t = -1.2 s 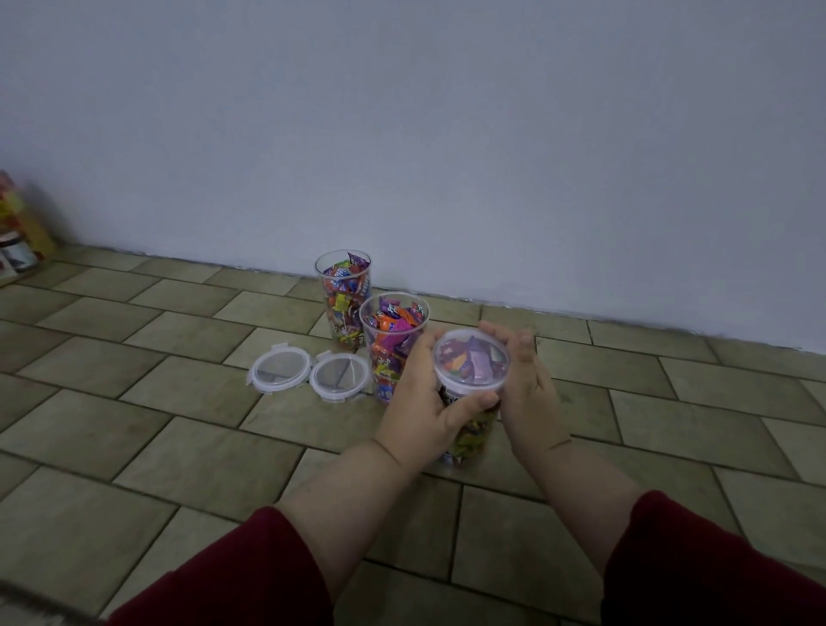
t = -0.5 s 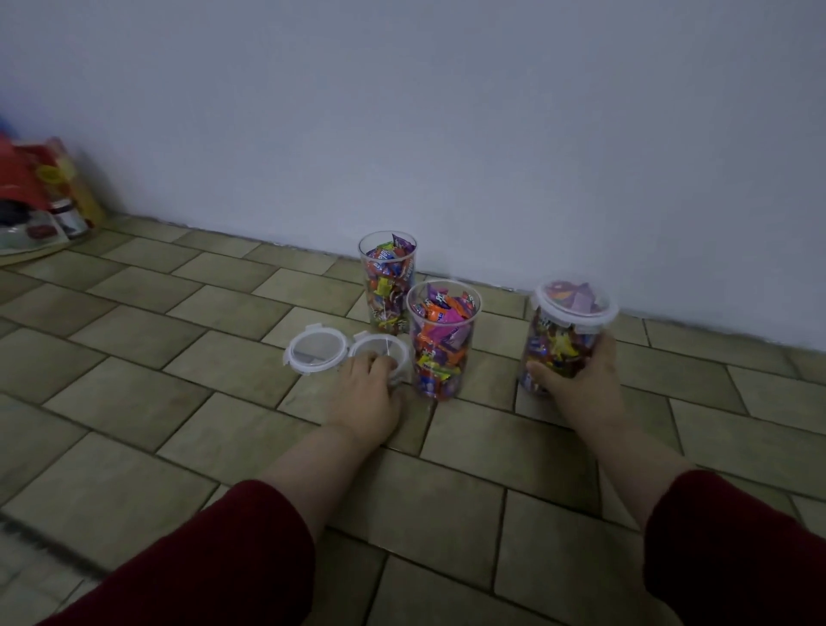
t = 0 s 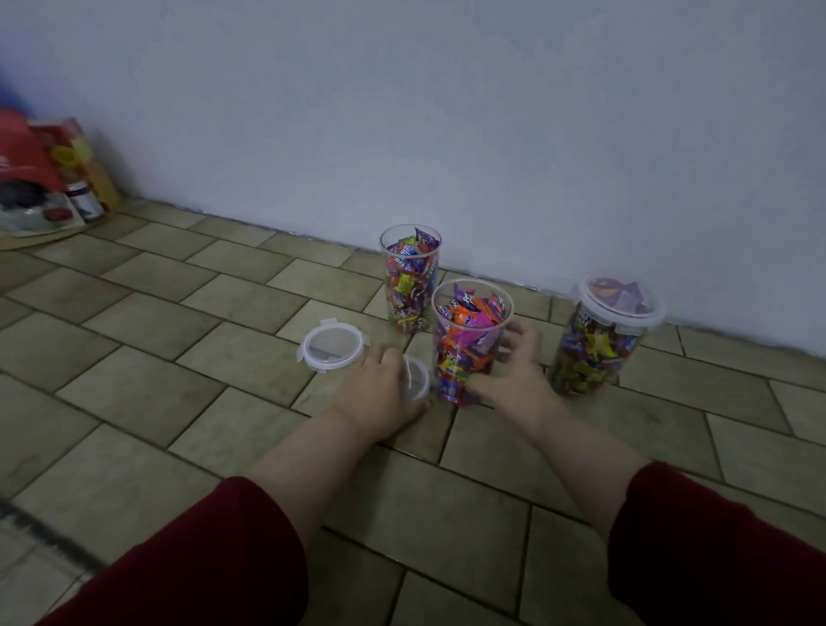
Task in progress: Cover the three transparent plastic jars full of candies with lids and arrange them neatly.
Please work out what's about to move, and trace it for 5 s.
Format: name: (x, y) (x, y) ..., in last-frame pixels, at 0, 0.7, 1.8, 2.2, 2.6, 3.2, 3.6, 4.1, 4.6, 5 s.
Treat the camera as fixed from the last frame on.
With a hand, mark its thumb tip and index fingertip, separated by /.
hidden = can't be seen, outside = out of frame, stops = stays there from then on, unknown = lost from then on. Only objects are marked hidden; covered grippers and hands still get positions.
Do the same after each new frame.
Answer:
clear plastic candy jar: (466, 345) (470, 371) (481, 381) (476, 381) (477, 383) (480, 383) (480, 384) (480, 377) (501, 339) (518, 326)
round clear clip lid: (404, 378) (480, 314) (486, 326) (484, 328) (485, 327) (488, 332) (485, 332) (485, 331) (514, 294) (527, 290)
round clear clip lid: (332, 345) (332, 345) (332, 345) (332, 345) (332, 345) (332, 345) (332, 345) (332, 345) (340, 343) (342, 271)
left hand: (428, 401)/(403, 367) (515, 340)/(502, 276) (526, 354)/(467, 283) (499, 326)/(456, 285) (489, 324)/(452, 277) (499, 330)/(464, 279) (523, 365)/(460, 292) (446, 315)/(465, 300) (362, 355)/(324, 320) (365, 276)/(325, 256)
right hand: (461, 382)/(499, 328) (447, 407)/(469, 336) (509, 305)/(498, 316) (502, 320)/(515, 333) (493, 323)/(515, 324) (503, 325)/(502, 283) (536, 300)/(498, 288) (492, 323)/(489, 289) (491, 320)/(502, 284) (401, 299)/(421, 284)

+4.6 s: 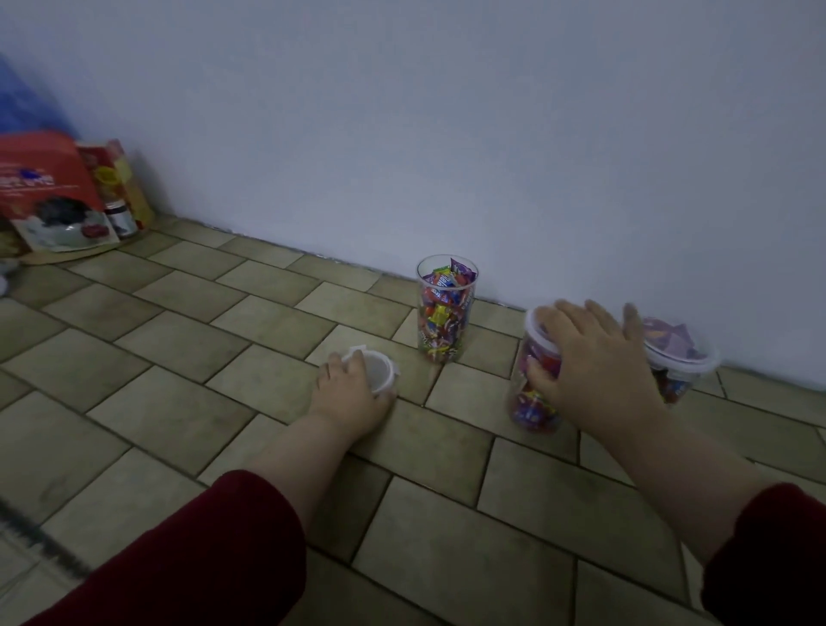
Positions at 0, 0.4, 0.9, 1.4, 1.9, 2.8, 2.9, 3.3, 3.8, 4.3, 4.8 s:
clear plastic candy jar: (665, 383) (665, 383) (665, 383) (665, 383) (665, 383) (665, 383) (665, 383) (665, 383) (665, 383) (665, 383) (687, 371)
clear plastic candy jar: (542, 377) (560, 364) (560, 364) (560, 364) (560, 364) (560, 364) (560, 364) (564, 352) (606, 302) (599, 304) (599, 304)
clear plastic candy jar: (444, 310) (440, 303) (446, 331) (460, 386) (467, 394) (467, 386) (468, 385) (490, 341) (535, 287) stops
round clear clip lid: (675, 345) (675, 345) (675, 345) (675, 345) (675, 345) (675, 345) (675, 345) (675, 345) (675, 345) (675, 345) (715, 333)
round clear clip lid: (558, 332) (571, 328) (571, 328) (571, 328) (571, 328) (571, 328) (571, 328) (579, 313) (618, 271) stops
round clear clip lid: (370, 372) (375, 297) (430, 269) (469, 331) (475, 341) (477, 346) (476, 346) (499, 304) (545, 252) (549, 250) (551, 250)
left hand: (393, 384)/(355, 347) (403, 307)/(361, 284) (459, 306)/(424, 244) (492, 370)/(468, 293) (505, 371)/(469, 307) (478, 428)/(454, 355) (486, 434)/(460, 378) (507, 383)/(478, 339) (543, 323)/(522, 292) (539, 323)/(520, 299) (541, 340)/(521, 312)
right hand: (533, 358)/(544, 321) (438, 331)/(458, 316) (417, 354)/(448, 299) (479, 408)/(470, 340) (515, 321)/(493, 294) (564, 398)/(552, 402) (562, 412)/(577, 405) (529, 373)/(585, 356) (568, 322)/(620, 314) (574, 356)/(603, 337) (632, 389)/(707, 389)

